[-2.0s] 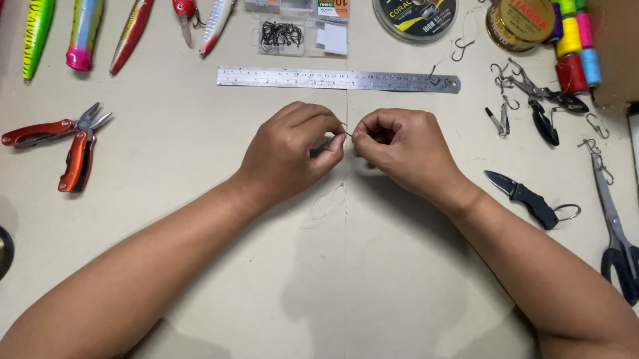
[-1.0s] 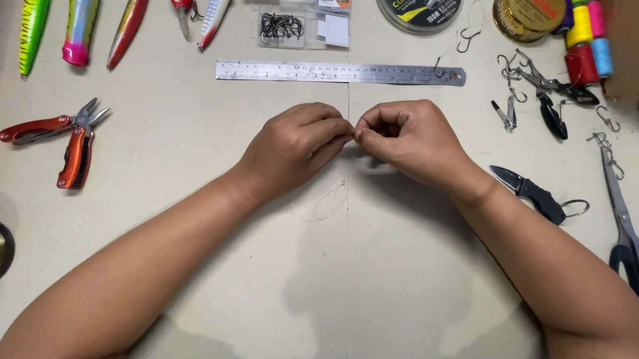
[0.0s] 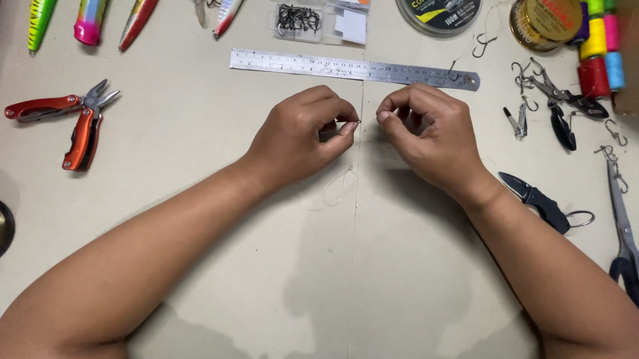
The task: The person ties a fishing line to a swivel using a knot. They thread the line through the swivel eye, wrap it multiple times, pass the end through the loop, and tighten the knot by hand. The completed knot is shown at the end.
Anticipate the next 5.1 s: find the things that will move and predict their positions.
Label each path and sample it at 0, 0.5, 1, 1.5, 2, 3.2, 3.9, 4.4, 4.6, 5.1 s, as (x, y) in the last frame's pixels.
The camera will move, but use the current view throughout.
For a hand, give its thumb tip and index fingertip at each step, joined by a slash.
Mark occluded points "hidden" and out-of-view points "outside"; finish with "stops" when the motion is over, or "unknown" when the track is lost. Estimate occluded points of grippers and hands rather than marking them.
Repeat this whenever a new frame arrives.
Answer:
small dark fishing hook: (350, 122) (349, 116) (350, 115) (353, 111) (354, 104) (355, 120) (359, 119) (355, 120) (357, 121) (363, 124)
thin clear fishing line: (340, 183) (338, 181) (338, 173) (339, 170) (343, 170) (341, 185) (341, 192) (342, 199) stops
left hand: (351, 124)/(353, 120) (349, 119)/(348, 114) (350, 117)/(349, 115) (348, 113)/(353, 108) (350, 109)/(351, 109) (353, 118)/(352, 116) (354, 122)/(355, 119) (362, 122)/(368, 103) (358, 124)/(367, 108) (358, 124)/(365, 118)
right hand: (381, 114)/(380, 115) (360, 122)/(368, 119) (371, 123)/(375, 127) (376, 127)/(381, 128) (425, 87)/(422, 80) (365, 131)/(368, 131) (364, 126)/(363, 120) (374, 123)/(368, 124) stops

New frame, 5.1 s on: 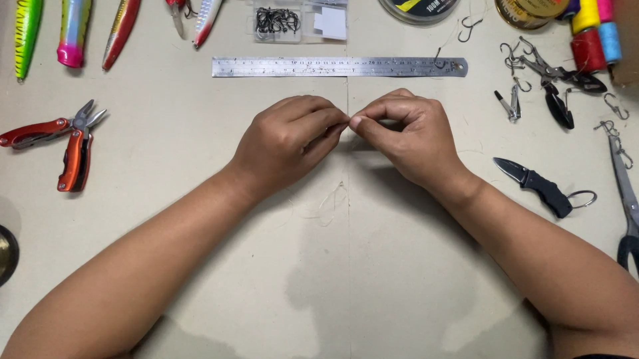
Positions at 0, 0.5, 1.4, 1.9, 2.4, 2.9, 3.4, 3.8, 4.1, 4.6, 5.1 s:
small dark fishing hook: (346, 122) (339, 113) (336, 114) (336, 118) (335, 116) (331, 108) (329, 102) (332, 100) (333, 104) (337, 108) (340, 119)
thin clear fishing line: (332, 199) (328, 188) (325, 188) (324, 191) (320, 171) (311, 177) (316, 171) (319, 174) (314, 172) (315, 179) (326, 189)
left hand: (340, 122)/(347, 115) (331, 117)/(334, 110) (330, 118)/(335, 111) (332, 121)/(339, 111) (327, 121)/(332, 117) (328, 110)/(325, 115) (329, 108)/(322, 112) (326, 106)/(326, 110) (328, 107)/(327, 107) (324, 111)/(329, 107) (332, 121)/(335, 121)
right hand: (357, 122)/(352, 122) (367, 110)/(359, 102) (343, 127)/(341, 127) (353, 107)/(352, 107) (340, 131)/(339, 130) (369, 106)/(363, 104) (371, 109)/(356, 104) (410, 84)/(391, 90) (335, 121)/(336, 112) (339, 118)/(341, 117) (360, 102)/(352, 112)

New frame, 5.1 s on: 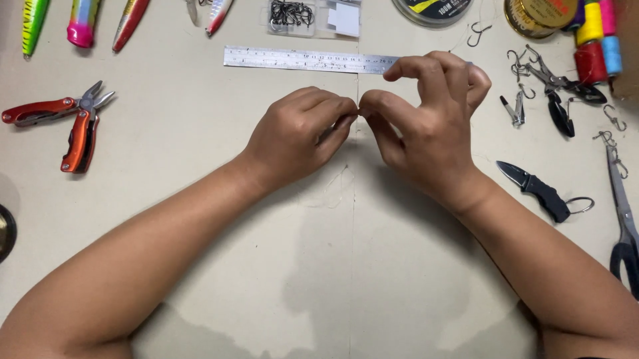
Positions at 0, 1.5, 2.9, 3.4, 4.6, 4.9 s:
thin clear fishing line: (337, 182) (336, 187) (322, 193) (322, 183) (335, 175) (336, 175)
left hand: (347, 114)/(351, 115) (354, 116)/(356, 120) (347, 104)/(351, 111) (344, 99)/(347, 105) (350, 110)/(355, 115) (351, 111)/(359, 113)
right hand: (376, 97)/(368, 106) (370, 103)/(370, 111) (366, 122)/(366, 130) (363, 120)/(360, 118) (371, 101)/(376, 104) (366, 112)/(364, 112)

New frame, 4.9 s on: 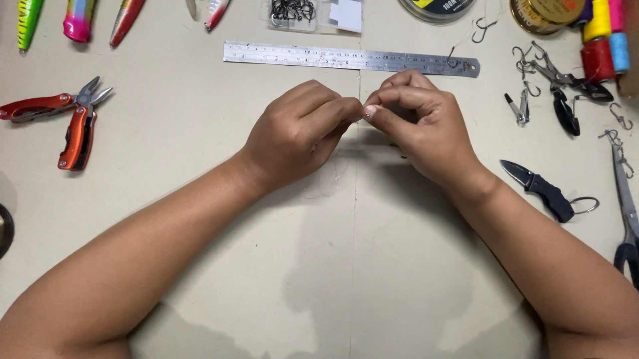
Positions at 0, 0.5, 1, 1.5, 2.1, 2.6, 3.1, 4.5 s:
small dark fishing hook: (362, 115) (352, 96) (357, 101) (359, 110) (365, 114) (359, 104) (356, 98) (364, 108)
left hand: (351, 109)/(359, 111) (340, 94)/(346, 97) (346, 99)/(349, 105) (346, 105)/(351, 108) (344, 108)/(353, 114) (346, 101)/(350, 108) (344, 96)/(348, 100) (346, 104)/(359, 100)
right hand: (366, 110)/(364, 110) (381, 99)/(372, 81) (355, 111)/(354, 104) (375, 101)/(374, 112) (367, 106)/(368, 107) (355, 124)/(355, 122) (352, 117)/(359, 103) (358, 117)/(355, 111)

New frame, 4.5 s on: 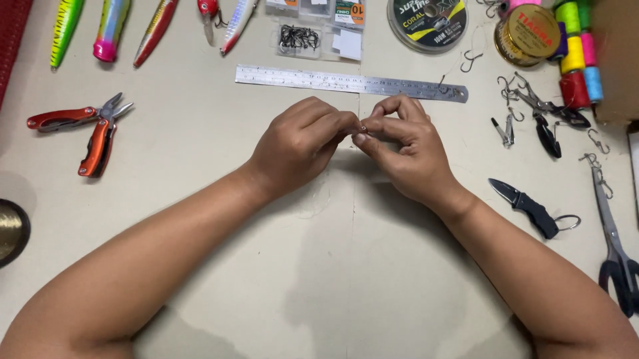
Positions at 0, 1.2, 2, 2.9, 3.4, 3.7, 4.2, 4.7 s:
small dark fishing hook: (362, 129) (346, 104) (353, 117) (357, 120) (352, 110) (353, 114) (356, 121) (359, 130)
thin clear fishing line: (326, 193) (324, 170) (327, 185) (333, 189) (329, 180) (329, 182) (322, 189) (326, 192)
left hand: (346, 125)/(358, 122) (336, 104)/(350, 93) (342, 116)/(350, 110) (342, 120)/(356, 113) (341, 111)/(353, 104) (344, 112)/(354, 109) (346, 119)/(347, 121) (343, 121)/(351, 131)
right hand: (357, 137)/(354, 131) (359, 125)/(357, 113) (358, 121)/(361, 123) (357, 131)/(356, 128) (352, 130)/(353, 122) (350, 126)/(353, 120) (363, 121)/(367, 130) (367, 124)/(365, 124)

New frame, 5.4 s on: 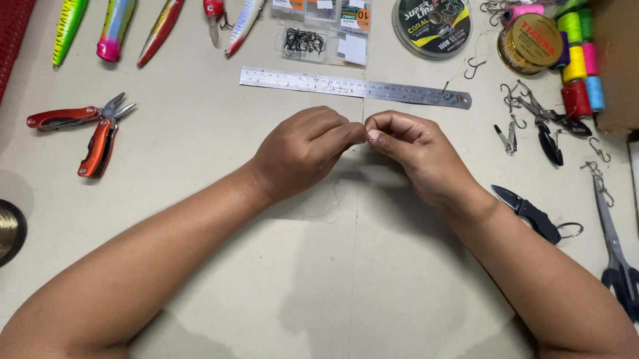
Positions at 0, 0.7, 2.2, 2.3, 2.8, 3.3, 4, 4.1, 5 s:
small dark fishing hook: (366, 137) (355, 116) hidden hidden (360, 131) (359, 130) (366, 136) (368, 138) (363, 133)
thin clear fishing line: (332, 199) (328, 189) (330, 195) (330, 194) (327, 192) (334, 202) (336, 208) (337, 213) (340, 197)
left hand: (359, 132)/(365, 130) (344, 116)/(354, 111) (356, 126)/(354, 130) (350, 122)/(354, 131) (352, 121)/(362, 122) (355, 131)/(359, 127) (355, 138)/(362, 136) (359, 138)/(366, 133) (358, 132)/(366, 110)
right hand: (372, 134)/(362, 133) (359, 136)/(360, 132) (364, 140)/(367, 137) (366, 137)/(369, 134) (368, 131)/(363, 130) (366, 134)/(363, 130) (367, 132)/(367, 135) (371, 133)/(370, 137) (375, 133)/(371, 134)

